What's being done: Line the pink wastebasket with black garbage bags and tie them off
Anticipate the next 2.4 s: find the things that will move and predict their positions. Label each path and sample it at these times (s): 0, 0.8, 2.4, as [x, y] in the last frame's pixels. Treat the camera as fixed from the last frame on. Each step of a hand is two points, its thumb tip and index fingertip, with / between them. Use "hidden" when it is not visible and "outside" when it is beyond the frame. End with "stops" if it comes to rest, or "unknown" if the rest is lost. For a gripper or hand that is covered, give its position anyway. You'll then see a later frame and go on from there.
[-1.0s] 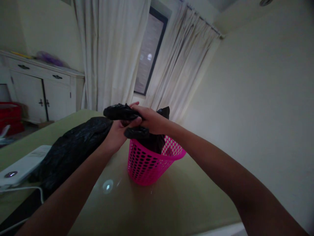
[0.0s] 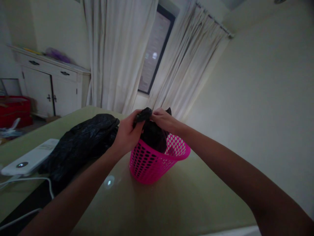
black garbage bag (small bundle): [154, 135] [155, 136] [200, 157]
black garbage bag (large, loose): [81, 142] [81, 142] [102, 136]
left hand: [145, 118]/[150, 114] [150, 114]/[148, 118] [106, 114]/[103, 116]

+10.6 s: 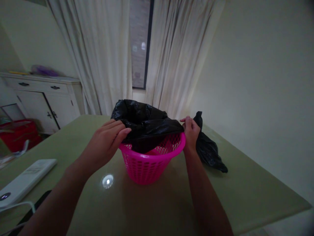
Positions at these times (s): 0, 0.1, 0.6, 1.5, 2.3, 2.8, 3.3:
black garbage bag (large, loose): [145, 123] [146, 124] [142, 125] [136, 126] [134, 126] [131, 128] [129, 136]
pink perforated wastebasket: [148, 159] [148, 159] [144, 161] [136, 158] [134, 160] [135, 162] [127, 172]
left hand: [129, 128]/[121, 142] [125, 125]/[119, 138] [137, 153]/[135, 144] [132, 150]/[129, 158] [133, 154]/[133, 156] unknown
right hand: [188, 115]/[181, 121] [191, 116]/[181, 124] [180, 115]/[174, 124] [171, 121]/[169, 128] [162, 128]/[162, 135] [157, 134]/[159, 139] [159, 141]/[159, 142]

